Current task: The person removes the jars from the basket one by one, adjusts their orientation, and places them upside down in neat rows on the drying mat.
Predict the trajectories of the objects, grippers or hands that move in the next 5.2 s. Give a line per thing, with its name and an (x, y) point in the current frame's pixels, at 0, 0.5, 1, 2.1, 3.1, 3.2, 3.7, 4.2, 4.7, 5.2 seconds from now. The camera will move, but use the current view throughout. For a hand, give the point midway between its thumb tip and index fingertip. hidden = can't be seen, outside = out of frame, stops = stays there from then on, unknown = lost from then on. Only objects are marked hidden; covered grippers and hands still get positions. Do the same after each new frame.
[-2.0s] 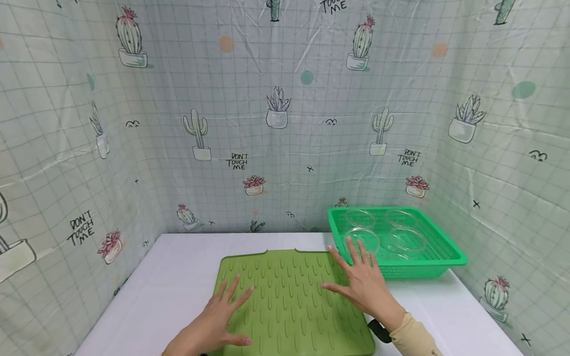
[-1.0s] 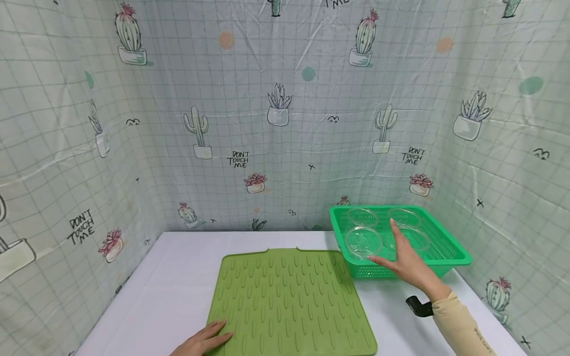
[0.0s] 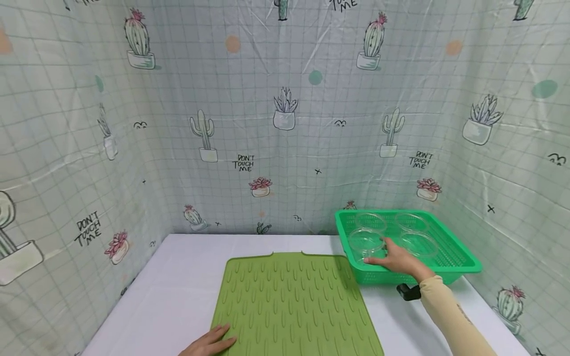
clear plastic jar: (366, 251) (364, 248) (365, 247) (367, 233) (330, 247) (328, 248) (324, 252) (319, 256) stops
left hand: (238, 346) (237, 347) (238, 348) (237, 348) (238, 348) (238, 337) (267, 238) (309, 245) stops
right hand: (374, 247) (370, 244) (370, 245) (374, 224) (329, 247) (328, 249) (322, 254) (317, 257) stops

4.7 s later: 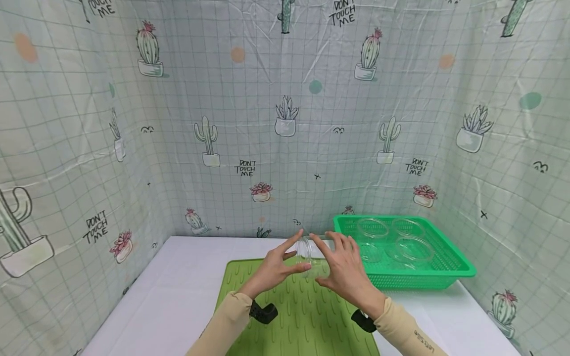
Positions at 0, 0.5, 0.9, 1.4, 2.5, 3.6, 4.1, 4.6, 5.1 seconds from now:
clear plastic jar: (318, 255) (317, 255) (315, 251) (311, 247) (312, 254) (295, 251) (280, 252) (269, 251) (253, 255)
left hand: (307, 245) (306, 245) (299, 243) (291, 239) (292, 243) (250, 286) (246, 342) (246, 351) (246, 351)
right hand: (315, 258) (314, 257) (325, 238) (356, 218) (329, 236) (313, 234) (297, 234) (279, 233) (256, 241)

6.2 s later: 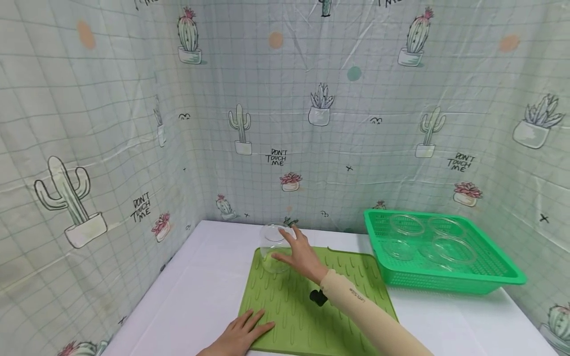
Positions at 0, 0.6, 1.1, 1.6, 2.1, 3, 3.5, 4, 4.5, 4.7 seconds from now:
clear plastic jar: (403, 237) (403, 237) (403, 237) (403, 237) (400, 237) (398, 236) (401, 236) (405, 232) (397, 224) (390, 225)
right hand: (278, 240) (315, 231) (382, 223) (409, 231) (407, 231) (408, 229) (412, 227) (413, 222) (401, 215) (392, 214)

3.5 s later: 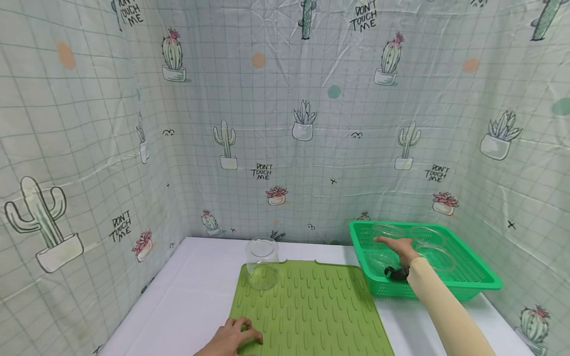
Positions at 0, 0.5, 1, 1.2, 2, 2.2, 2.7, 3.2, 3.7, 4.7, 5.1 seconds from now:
clear plastic jar: (385, 244) (388, 240) (380, 233) (373, 234) (344, 236) (342, 239) (338, 246) (336, 250) (332, 253) stops
left hand: (266, 346) (266, 347) (266, 347) (267, 347) (266, 344) (267, 328) (273, 256) (299, 237) (319, 242) (304, 242) (306, 245)
right hand: (394, 235) (396, 231) (383, 224) (375, 223) (347, 235) (343, 238) (338, 243) (337, 248) (331, 254) (353, 219) (348, 234)

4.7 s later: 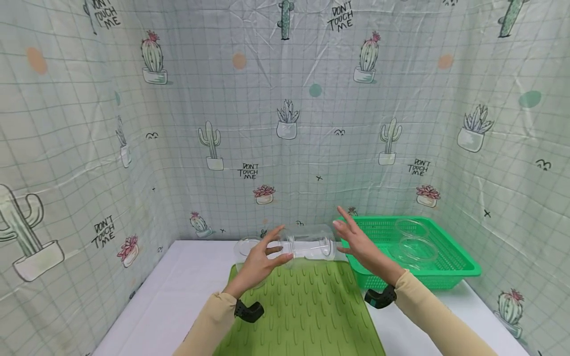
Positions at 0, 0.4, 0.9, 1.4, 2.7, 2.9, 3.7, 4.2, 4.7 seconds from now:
clear plastic jar: (311, 245) (313, 248) (313, 250) (314, 253) (305, 254) (303, 256) (297, 259) stops
left hand: (290, 239) (291, 242) (291, 243) (285, 256) (257, 339) stops
right hand: (337, 215) (333, 229) (325, 236) (328, 233) (302, 241) (299, 243) (296, 249) (302, 248) (337, 247)

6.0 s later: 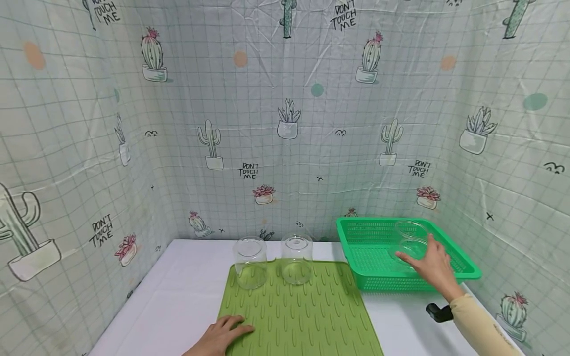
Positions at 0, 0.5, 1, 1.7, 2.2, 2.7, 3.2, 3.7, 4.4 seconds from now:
clear plastic jar: (413, 257) (413, 257) (413, 257) (405, 253) (393, 249) (394, 248) (394, 248) (387, 244) (354, 246)
right hand: (414, 241) (420, 245) (422, 249) (410, 248) (398, 244) (398, 240) (396, 239) (389, 234) (352, 247)

